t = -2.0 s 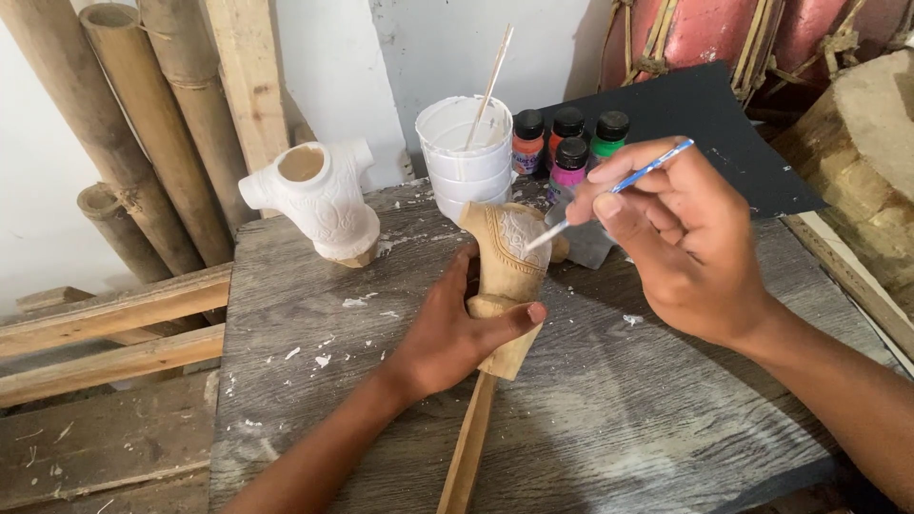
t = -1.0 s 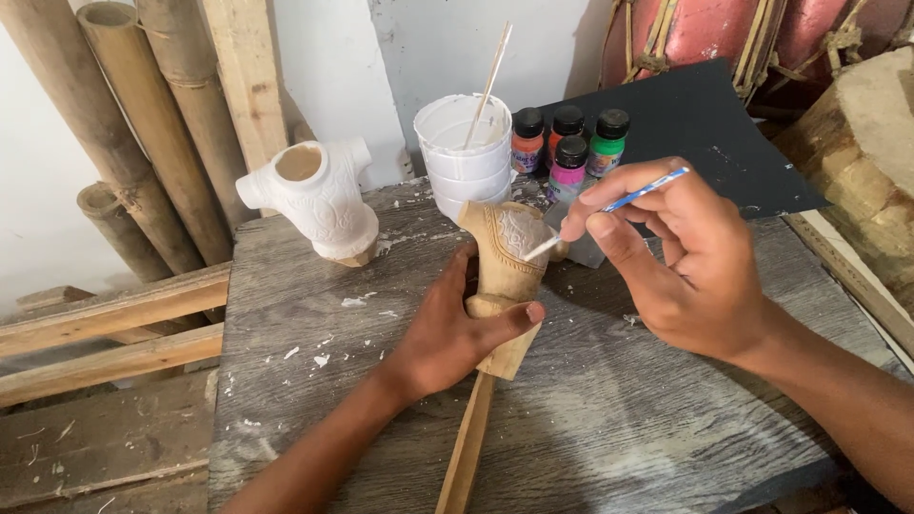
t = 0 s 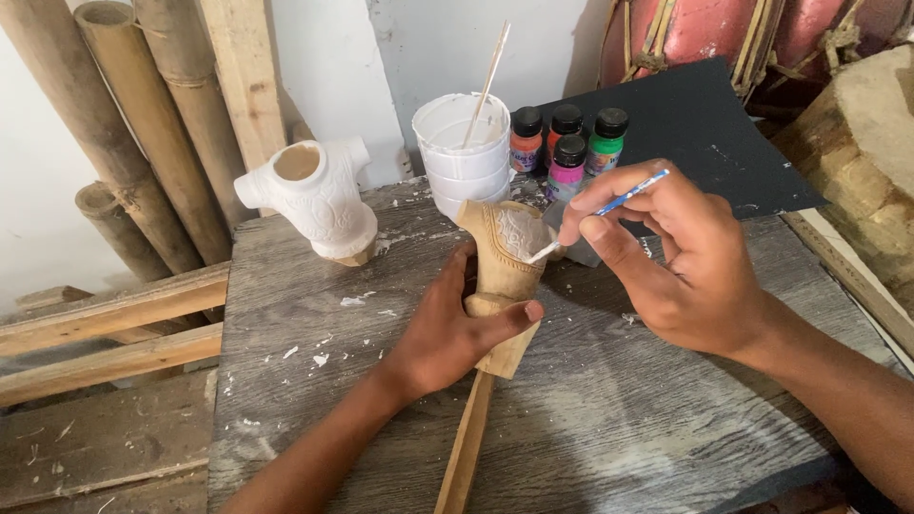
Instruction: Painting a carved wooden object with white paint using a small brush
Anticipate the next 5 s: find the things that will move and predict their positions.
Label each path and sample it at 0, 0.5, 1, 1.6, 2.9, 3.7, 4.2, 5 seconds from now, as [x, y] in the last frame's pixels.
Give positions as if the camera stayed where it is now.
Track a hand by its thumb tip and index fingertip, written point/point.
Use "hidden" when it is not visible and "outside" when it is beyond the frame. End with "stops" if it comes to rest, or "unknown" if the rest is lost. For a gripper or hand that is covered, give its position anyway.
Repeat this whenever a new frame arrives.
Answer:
right hand: [591, 228]/[583, 207] [594, 221]/[584, 203] [596, 221]/[587, 205] [592, 228]/[584, 210] [596, 230]/[585, 210] [597, 224]/[587, 203] [601, 216]/[604, 192] [598, 223]/[601, 200]

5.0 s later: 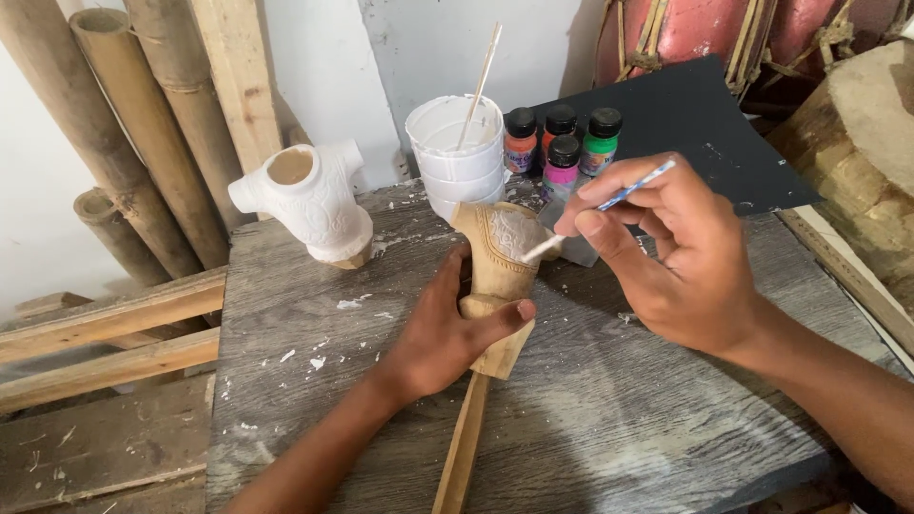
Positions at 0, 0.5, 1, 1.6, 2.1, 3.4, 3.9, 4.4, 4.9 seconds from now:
small blue-handled paintbrush: [600, 208] [598, 213] [597, 215] [590, 163] [586, 184] [582, 198] [582, 196] [579, 198] [573, 212]
right hand: [587, 224]/[591, 200] [587, 226]/[589, 204] [586, 225]/[595, 201] [576, 173]/[583, 150] [576, 195]/[578, 174] [570, 212]/[575, 192] [575, 210]/[574, 188] [564, 210]/[568, 194] [559, 228]/[560, 208]

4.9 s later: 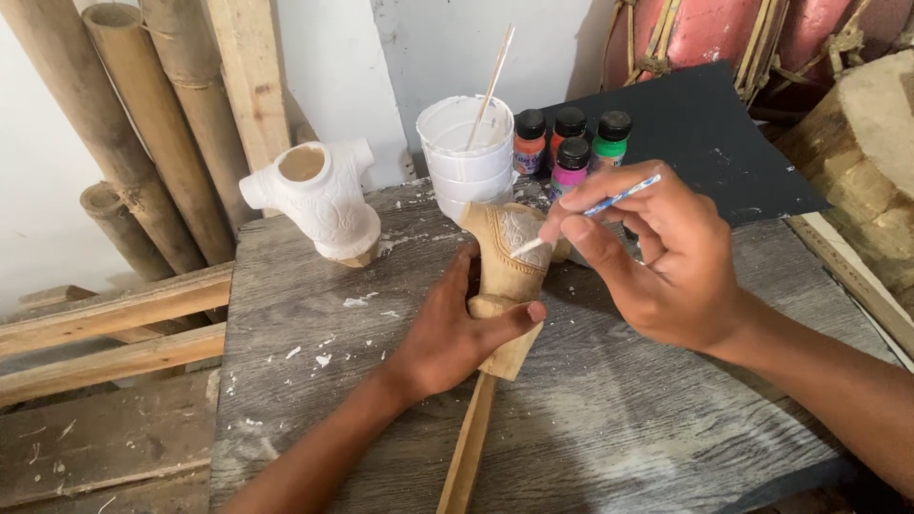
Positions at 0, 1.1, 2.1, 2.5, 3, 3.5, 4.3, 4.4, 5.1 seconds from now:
small blue-handled paintbrush: [588, 213] [589, 209] [582, 221] [583, 222] [585, 218] [595, 207] [572, 220] [573, 214] [579, 180]
right hand: [574, 229]/[575, 209] [577, 225]/[572, 205] [569, 233]/[568, 219] [570, 232]/[570, 221] [580, 229]/[574, 215] [581, 221]/[584, 200] [563, 232]/[561, 224] [559, 226]/[561, 212] [569, 187]/[566, 180]

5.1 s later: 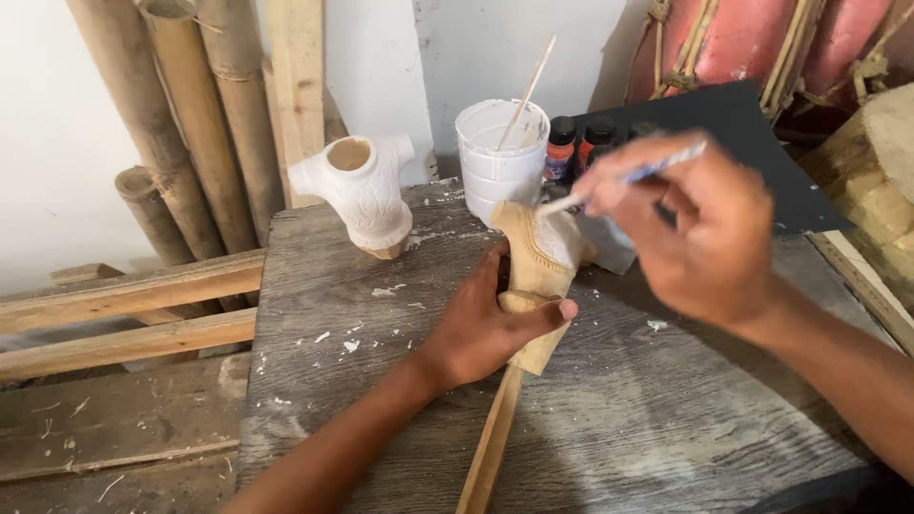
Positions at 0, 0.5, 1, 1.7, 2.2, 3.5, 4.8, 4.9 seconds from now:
small blue-handled paintbrush: [623, 178] [534, 86] [519, 112] [610, 65] [526, 109] [592, 63] [619, 93] [618, 97]
right hand: [613, 185]/[610, 178] [525, 99]/[534, 85] [521, 113]/[512, 116] [628, 37]/[627, 44] [516, 115]/[518, 117] [622, 25]/[626, 47] [660, 64]/[661, 89] [661, 69]/[663, 90]

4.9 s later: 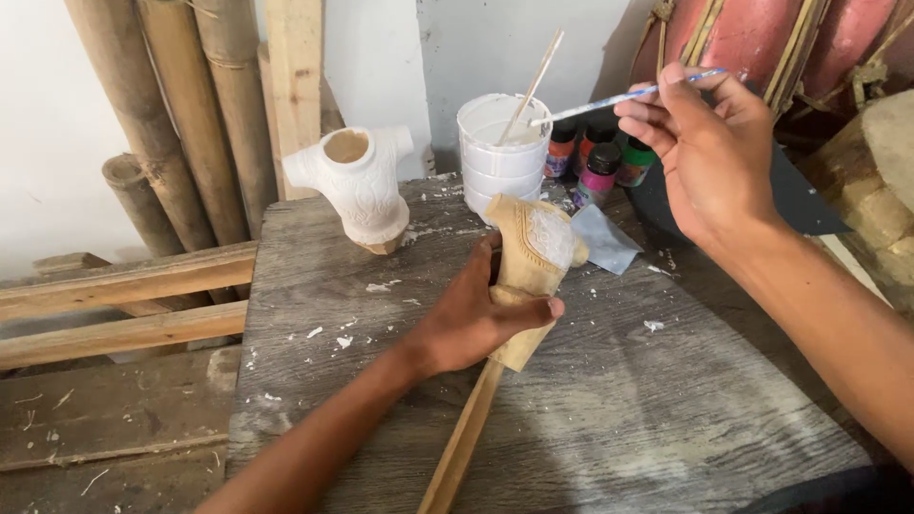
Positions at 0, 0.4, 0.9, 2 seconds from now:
small blue-handled paintbrush: [626, 97] [638, 102] [629, 163] [646, 162]
right hand: [670, 70]/[671, 91] [682, 78]/[674, 87] [659, 134]/[661, 140] [671, 154]/[660, 149]

